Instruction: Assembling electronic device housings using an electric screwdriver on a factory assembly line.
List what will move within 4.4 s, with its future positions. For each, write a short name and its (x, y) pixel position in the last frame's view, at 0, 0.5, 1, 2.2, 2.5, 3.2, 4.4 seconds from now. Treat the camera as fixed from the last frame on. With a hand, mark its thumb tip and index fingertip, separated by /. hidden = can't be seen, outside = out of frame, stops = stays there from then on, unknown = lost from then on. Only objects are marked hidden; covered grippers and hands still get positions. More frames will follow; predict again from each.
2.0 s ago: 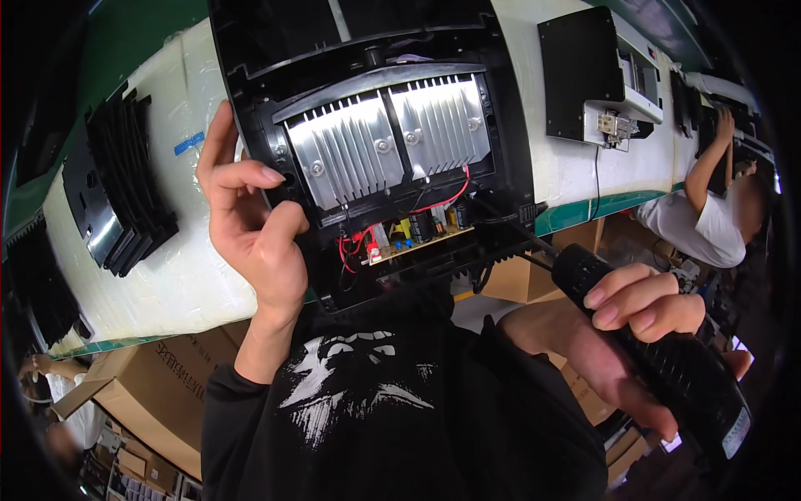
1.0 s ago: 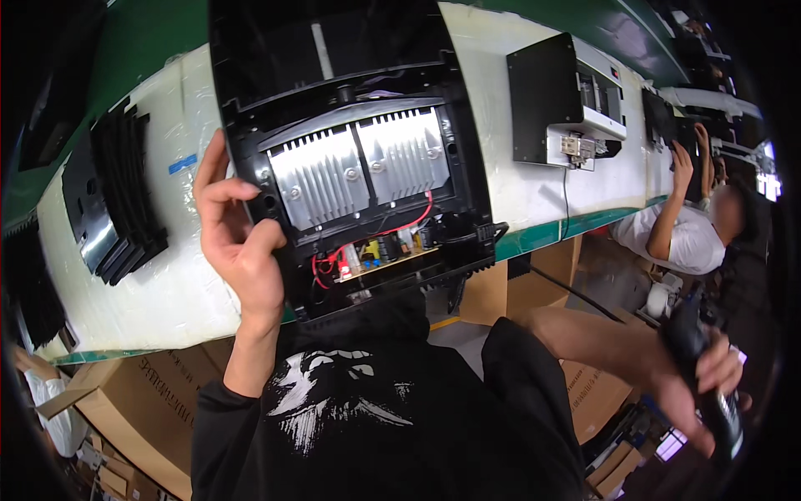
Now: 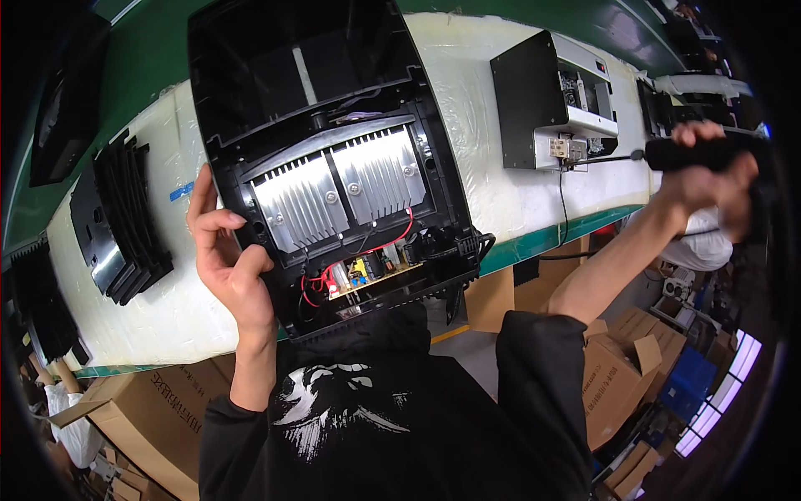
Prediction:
black plastic device housing with heat sinks: (323, 132) (324, 143) (318, 141) (294, 147) (286, 145) (293, 141) (311, 165)
black electric screwdriver: (707, 155) (713, 152) (640, 452) (370, 445) (339, 436) (359, 462) (698, 238)
left hand: (256, 252)/(238, 223) (271, 251)/(267, 225) (274, 240)/(277, 215) (282, 234)/(274, 217) (284, 235)/(271, 218) (282, 228)/(261, 191) (221, 261)/(199, 219)

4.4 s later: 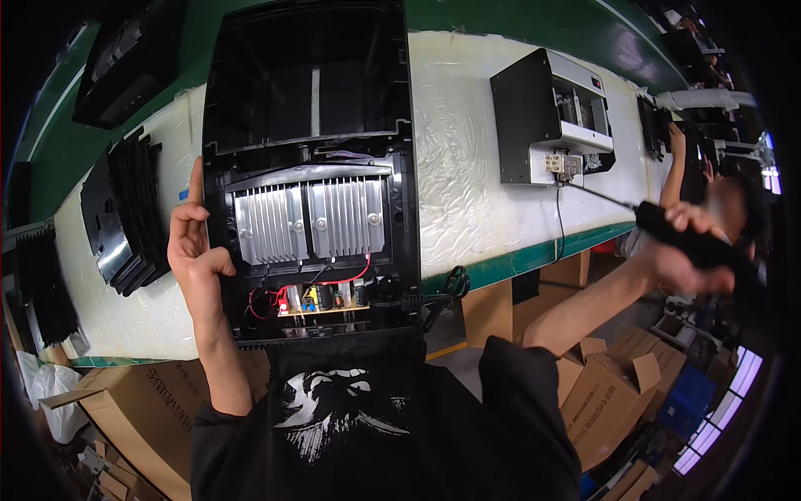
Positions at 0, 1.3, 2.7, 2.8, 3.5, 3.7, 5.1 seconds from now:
black plastic device housing with heat sinks: (310, 173) (311, 218) (318, 220) (319, 220) (311, 219) (307, 216) (318, 213)
black electric screwdriver: (695, 244) (683, 205) (525, 171) (524, 171) (644, 198) hidden (701, 193)
left hand: (222, 260)/(203, 218) (250, 319)/(218, 298) (252, 327)/(217, 306) (253, 326)/(219, 305) (250, 316)/(218, 291) (249, 316)/(215, 290) (241, 313)/(224, 235)

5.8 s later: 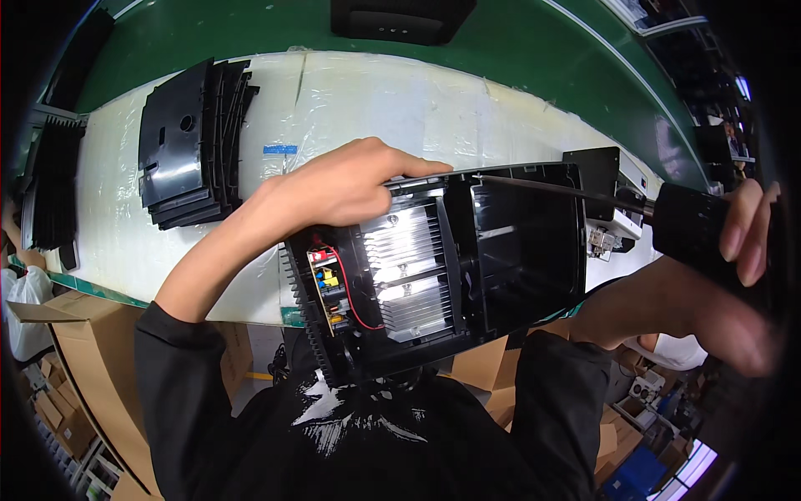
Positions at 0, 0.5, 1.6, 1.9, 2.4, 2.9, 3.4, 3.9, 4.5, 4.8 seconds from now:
black plastic device housing with heat sinks: (453, 261) (452, 261) (454, 263) (456, 259) (455, 262) (461, 243) (467, 196) (484, 201) (464, 181) (472, 183)
black electric screwdriver: (726, 238) (665, 196) (624, 178) (606, 174) (601, 154) (712, 383) (678, 367) (704, 279) (695, 353) (651, 428)
left hand: (376, 195)/(442, 170) (373, 197)/(438, 169) (372, 199)/(437, 170) (371, 189)/(443, 168) (373, 195)/(435, 166) (430, 124)/(493, 148) (540, 143)/(547, 168) (479, 365)/(511, 325) (425, 338)/(455, 312) (420, 338)/(448, 310)

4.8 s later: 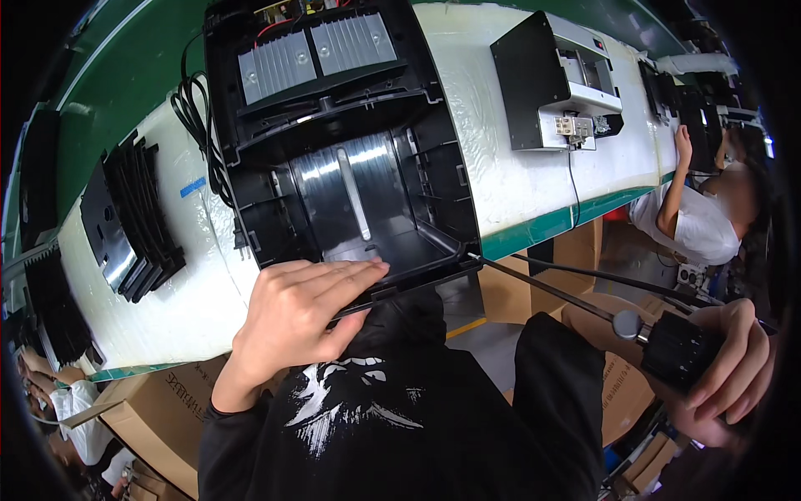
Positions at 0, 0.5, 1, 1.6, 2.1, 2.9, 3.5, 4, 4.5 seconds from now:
black plastic device housing with heat sinks: (335, 125) (331, 126) (328, 127) (330, 127) (346, 129) (346, 130) (361, 126) (355, 114) (355, 113)
black electric screwdriver: (695, 357) (635, 321) (592, 325) (590, 310) (726, 320) (695, 111) (754, 213) (581, 466) (382, 438)
left hand: (356, 312)/(372, 271) (355, 311)/(371, 271) (358, 311)/(374, 271) (360, 309)/(381, 273) (354, 307)/(330, 278) (379, 301)/(342, 286) (381, 291)/(347, 283) (384, 299)/(346, 284) (387, 298)/(348, 284)
right hand: (730, 416)/(733, 400) (653, 440)/(724, 272) (639, 432)/(609, 300) (633, 432)/(719, 259) (729, 412)/(762, 336) (749, 131)/(701, 88) unknown

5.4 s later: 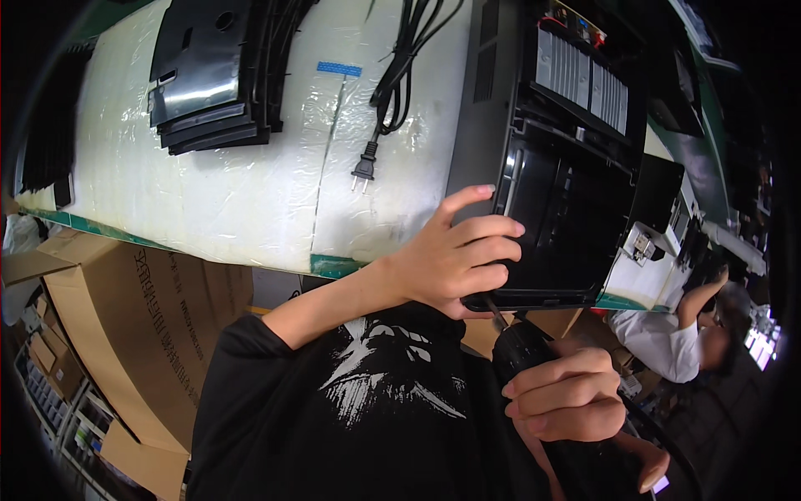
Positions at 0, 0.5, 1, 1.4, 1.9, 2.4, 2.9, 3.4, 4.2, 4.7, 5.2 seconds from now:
black plastic device housing with heat sinks: (557, 148) (563, 137) (548, 145) (544, 150) (568, 151) (593, 139) hidden hidden hidden hidden hidden
black electric screwdriver: (563, 413) (590, 441) (692, 407) (635, 296) (622, 271) stops
left hand: (503, 309)/(475, 278) (496, 307)/(483, 273) (458, 292)/(434, 266) (450, 295)/(429, 267) (432, 293)/(436, 223) (494, 183)/(463, 96) outside unknown
right hand: (506, 421)/(535, 422) (543, 464)/(579, 420) (702, 429)/(719, 392) (645, 282)/(648, 293) (629, 280)/(630, 281) (597, 322)/(603, 259) (510, 134)/(535, 103) (439, 136)/(458, 114) (463, 129)/(482, 113) (501, 85)/(494, 84) (491, 87)/(493, 80)

